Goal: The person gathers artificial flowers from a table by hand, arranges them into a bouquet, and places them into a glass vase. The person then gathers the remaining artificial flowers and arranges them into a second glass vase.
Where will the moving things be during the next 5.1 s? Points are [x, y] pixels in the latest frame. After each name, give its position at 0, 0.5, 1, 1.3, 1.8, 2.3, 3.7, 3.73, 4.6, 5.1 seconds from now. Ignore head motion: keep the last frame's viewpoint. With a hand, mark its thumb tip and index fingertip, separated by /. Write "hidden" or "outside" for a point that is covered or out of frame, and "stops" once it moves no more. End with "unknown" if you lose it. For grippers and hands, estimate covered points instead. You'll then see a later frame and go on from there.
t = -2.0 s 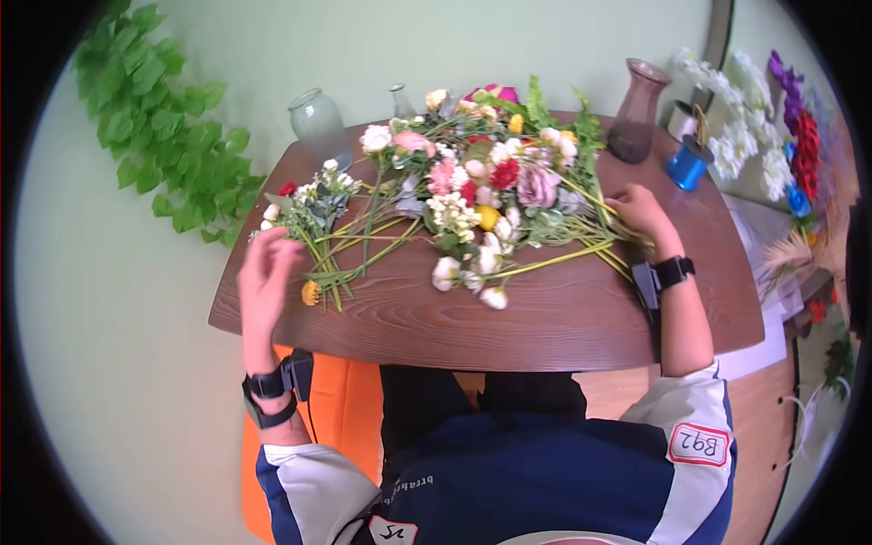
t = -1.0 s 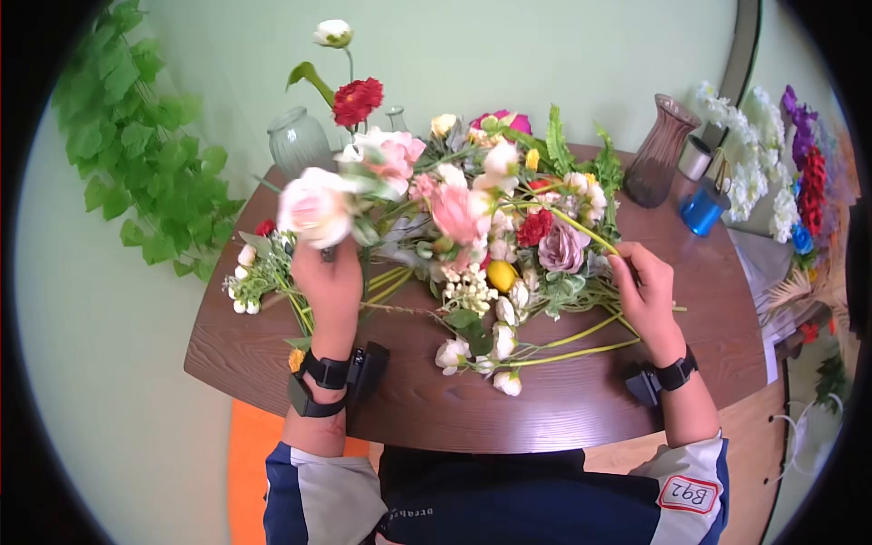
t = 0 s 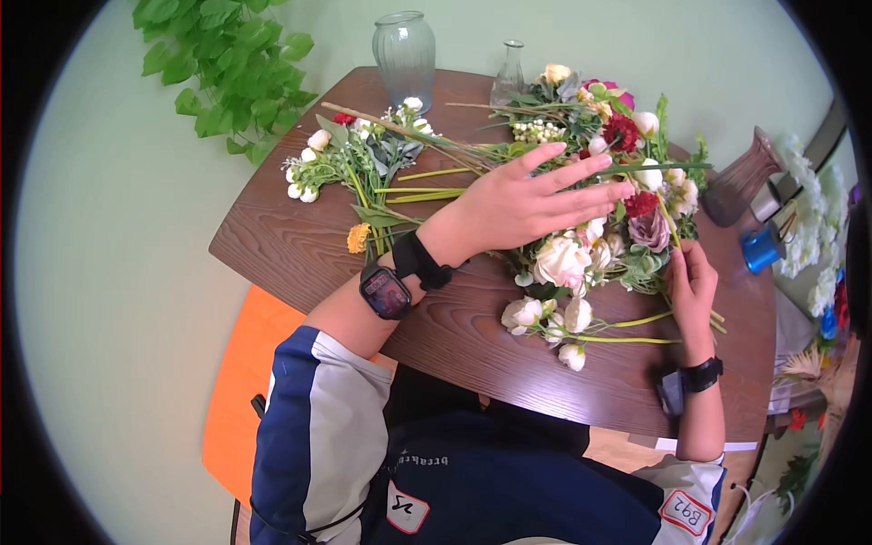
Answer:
pink rose and mixed flower bunch: [565, 225] [565, 218] [480, 137] [490, 149] [503, 153] [509, 132] [500, 142] [500, 143] [499, 144] [405, 122]
cream ranunculus sprig: [654, 191] [806, 269] [840, 290] [790, 303] [810, 210] [817, 263] [835, 240] [844, 249] [829, 268] [811, 216]
left hand: [574, 208]/[614, 204] [557, 193]/[597, 181] [443, 121]/[436, 95] [440, 132]/[445, 118] [469, 127]/[463, 86] [464, 118]/[450, 96] [464, 143]/[454, 138] [464, 144]/[454, 139] [464, 144]/[453, 142] [386, 116]/[373, 98]
right hand: [676, 251]/[671, 253] [768, 272]/[766, 257] [793, 281]/[777, 262] [772, 266]/[750, 258] [776, 246]/[759, 249] [790, 262]/[774, 260] [806, 264]/[791, 260] [802, 261]/[788, 258] [806, 264]/[791, 261] [792, 251]/[776, 250]

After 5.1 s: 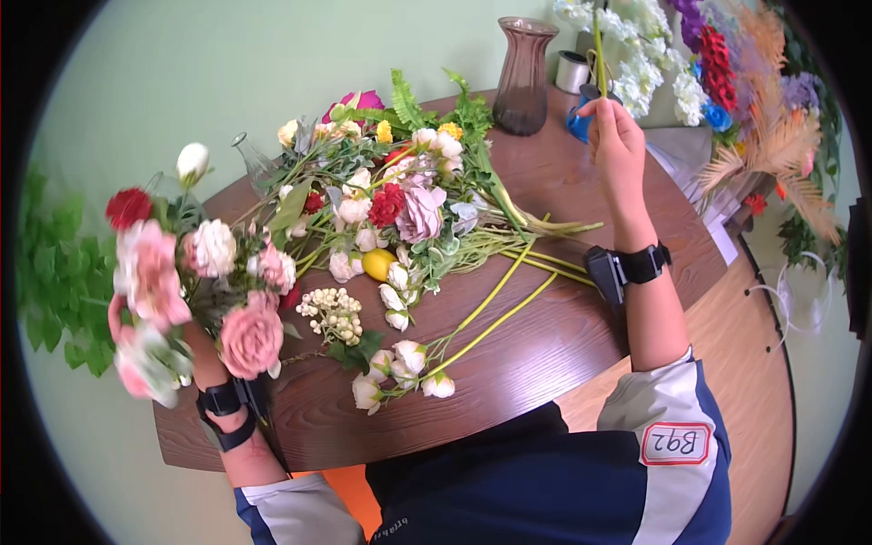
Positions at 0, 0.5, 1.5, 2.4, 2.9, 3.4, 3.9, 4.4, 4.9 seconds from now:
pink rose and mixed flower bunch: [191, 286] [234, 265] [257, 263] [267, 271] [244, 266] [236, 277] [243, 276] [250, 268] [267, 307]
cream ranunculus sprig: [599, 48] [417, 116] [423, 148] [404, 143] [407, 134] [388, 71] [366, 169] stops
red tulip with long leaves: [450, 166] [450, 166] [450, 166] [475, 139] [502, 100] [681, 38] [432, 163] [440, 152] [430, 132]
green fern bunch with yellow flower: [450, 120] [450, 120] [450, 120] [442, 114] [452, 106] [548, 133] [543, 159] stops
left hand: [180, 288]/[164, 280] [183, 264]/[159, 266] [225, 267]/[220, 252] [249, 278]/[240, 266] [229, 259]/[212, 246] [244, 248]/[226, 233] [210, 261]/[205, 236] [234, 296]/[228, 260] [379, 307]/[382, 228]
right hand: [600, 100]/[582, 115] [524, 154]/[523, 146] [535, 248]/[522, 211] [538, 139]/[537, 126] [592, 116]/[599, 100] [663, 118]/[681, 107] [475, 211]/[469, 181] [486, 187]/[479, 179] [471, 256]/[476, 214]

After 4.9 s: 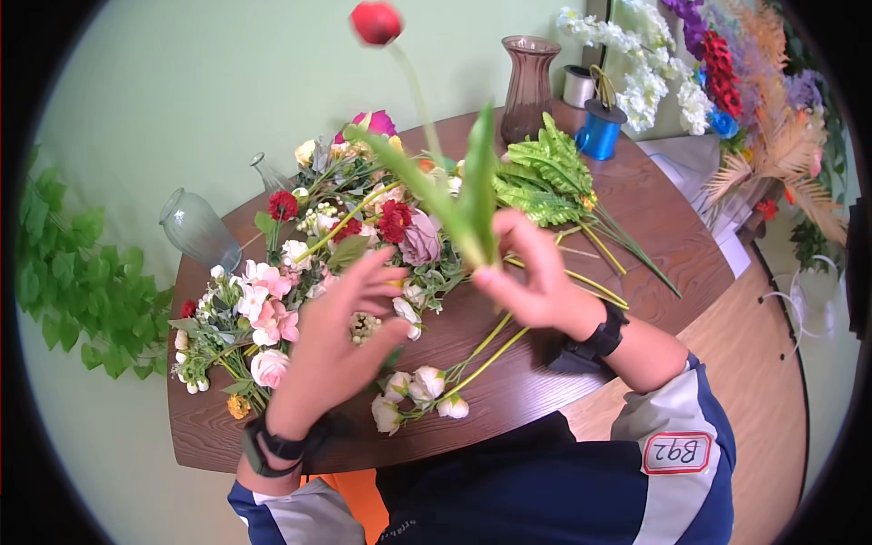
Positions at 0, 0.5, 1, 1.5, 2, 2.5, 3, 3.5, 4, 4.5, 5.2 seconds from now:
red tulip with long leaves: [436, 157] [376, 220] [311, 250] [368, 212] [436, 197] [453, 206] [406, 210] [486, 214] [481, 203] [519, 226] [515, 250]
green fern bunch with yellow flower: [552, 180] [552, 180] [547, 182] [581, 72] [588, 187] [549, 194] [543, 175] [543, 187] [561, 180] [566, 183] [540, 175]
left hand: [389, 321]/[391, 250] [435, 295]/[444, 263] [406, 291]/[404, 291] [407, 289]/[415, 312] [437, 300]/[438, 277] [445, 311]/[440, 285] [445, 311]/[440, 298] [455, 321]/[438, 278] [457, 318]/[437, 291] [444, 325]/[436, 300] [444, 328]/[433, 308]
right hand: [473, 274]/[477, 236] [455, 306]/[450, 289] [601, 218]/[602, 211] [593, 126]/[595, 124] [494, 212]/[481, 209] [459, 250]/[451, 252] [456, 283]/[447, 248] [449, 289]/[444, 262] [454, 286]/[455, 281] [449, 282]/[451, 275] [442, 282]/[447, 277]

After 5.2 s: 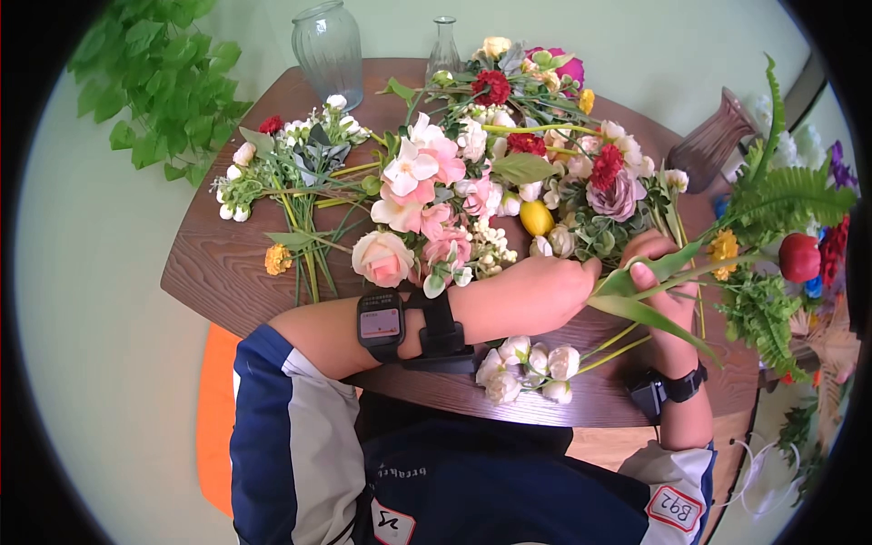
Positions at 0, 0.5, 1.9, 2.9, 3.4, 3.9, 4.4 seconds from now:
red tulip with long leaves: [688, 277] [687, 276] [691, 290] [493, 141] [500, 147] [495, 154] [502, 158]
green fern bunch with yellow flower: [749, 238] [748, 238] [752, 234] [553, 47] [554, 45] [554, 53] [578, 58]
white ranunculus on two long stems: [548, 365] [548, 365] [548, 365] [620, 192] [629, 178] [752, 204] [814, 242]
left hand: [581, 301]/[582, 277] [577, 302]/[578, 280] [579, 322]/[578, 298] [580, 221]/[563, 254] [592, 229]/[561, 272] [597, 265]/[573, 283] [602, 293]/[589, 293]
right hand: [634, 264]/[635, 262] [631, 264]/[630, 264] [632, 293]/[628, 263] [658, 256]/[655, 258] [658, 244]/[653, 246] [729, 257]/[725, 229] [782, 289]/[785, 251]

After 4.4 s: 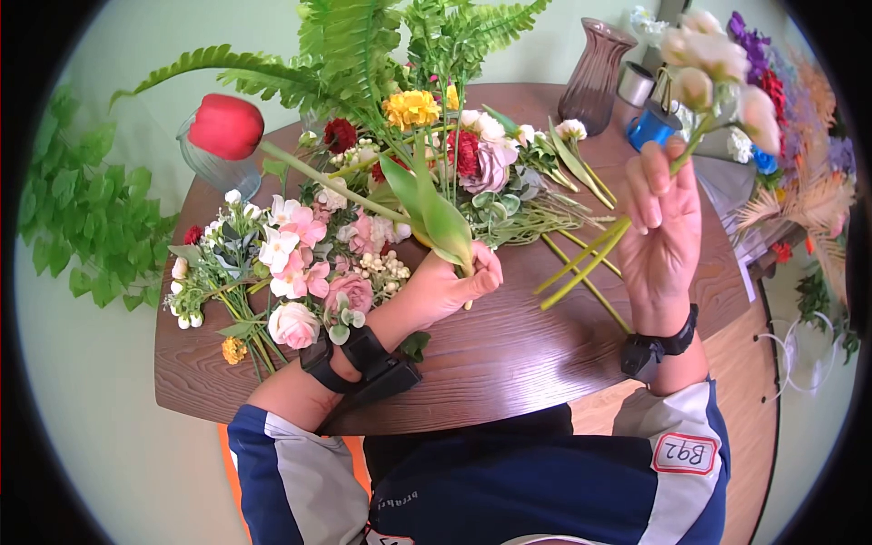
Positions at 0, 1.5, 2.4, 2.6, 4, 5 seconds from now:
red tulip with long leaves: [357, 198] [401, 169] [307, 247] [307, 242] hidden [315, 238]
green fern bunch with yellow flower: [388, 75] [452, 71] [290, 105] [283, 108] hidden [315, 91]
white ranunculus on two long stems: [702, 116] [542, 115] [383, 88] [369, 92] hidden [425, 77]
bushy white ranunculus bunch: [501, 221] [501, 221] [491, 198] [526, 115] [504, 170] [735, 129]
mauve rose bunch with gray-green leaves: [497, 166] [497, 166] [515, 132] [581, 67] [553, 126] [553, 126]
left hand: [497, 278]/[495, 280] [500, 278]/[492, 282] [460, 248]/[428, 279] [456, 245]/[429, 278] unknown
right hand: [682, 189]/[668, 146] [488, 255]/[485, 233] [570, 177]/[576, 182] [600, 151]/[581, 152] [578, 188]/[582, 174] [661, 158]/[672, 130]

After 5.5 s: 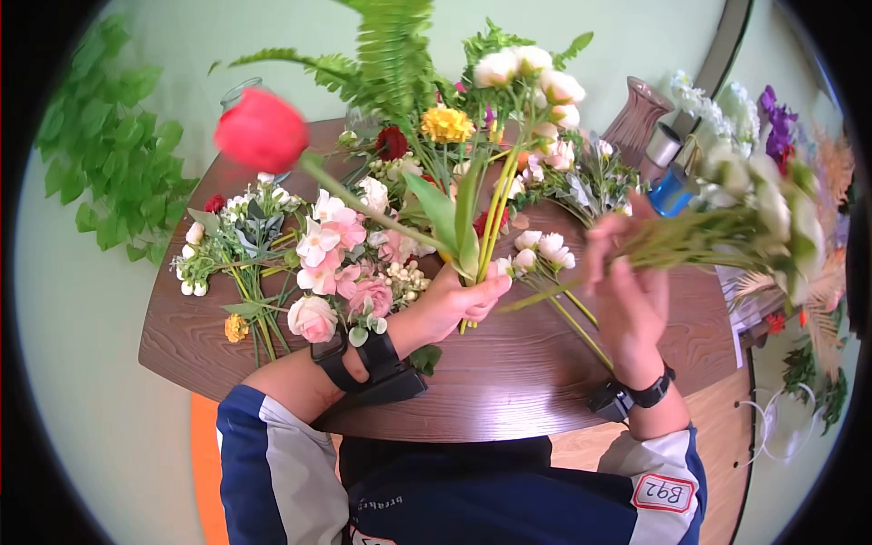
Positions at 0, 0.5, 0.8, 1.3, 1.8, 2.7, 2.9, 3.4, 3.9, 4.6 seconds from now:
red tulip with long leaves: [375, 215] [473, 189] [430, 197] [437, 179] [261, 137] [438, 195] [436, 191] [424, 168] [421, 155] [451, 179]
green fern bunch with yellow flower: [429, 84] [535, 88] [506, 76] [558, 57] [251, 42] [449, 95] [440, 99] [470, 81] [463, 76] [454, 80]
white ranunculus on two long stems: [525, 116] [581, 140] [591, 138] [596, 74] [527, 98] [518, 118] [506, 111] [528, 123] [531, 114] [539, 119]
bushy white ranunculus bunch: [729, 225] [621, 164] [619, 156] [596, 164] [361, 144] [387, 93] [381, 93] [417, 86] [392, 89] [380, 90]
mauve rose bunch with gray-green leaves: [586, 174] [586, 174] [586, 174] [586, 174] [586, 174] [619, 128] [612, 128] [579, 170] [576, 174] [595, 152]
left hand: [505, 280]/[479, 293] [521, 313]/[505, 299] [529, 314]/[516, 303] [531, 327]/[531, 316] [493, 265]/[455, 296] [428, 219]/[476, 268] [428, 219]/[475, 267] [459, 228]/[490, 264] [459, 228]/[482, 267] [451, 225]/[472, 271]
right hand: [640, 256]/[648, 192] [516, 279]/[523, 281] [508, 290]/[535, 291] [509, 304]/[539, 295] [548, 269]/[563, 231] [618, 204]/[637, 184] [615, 206]/[634, 184] [581, 237]/[605, 208] [582, 239]/[606, 211] [602, 218]/[621, 196]

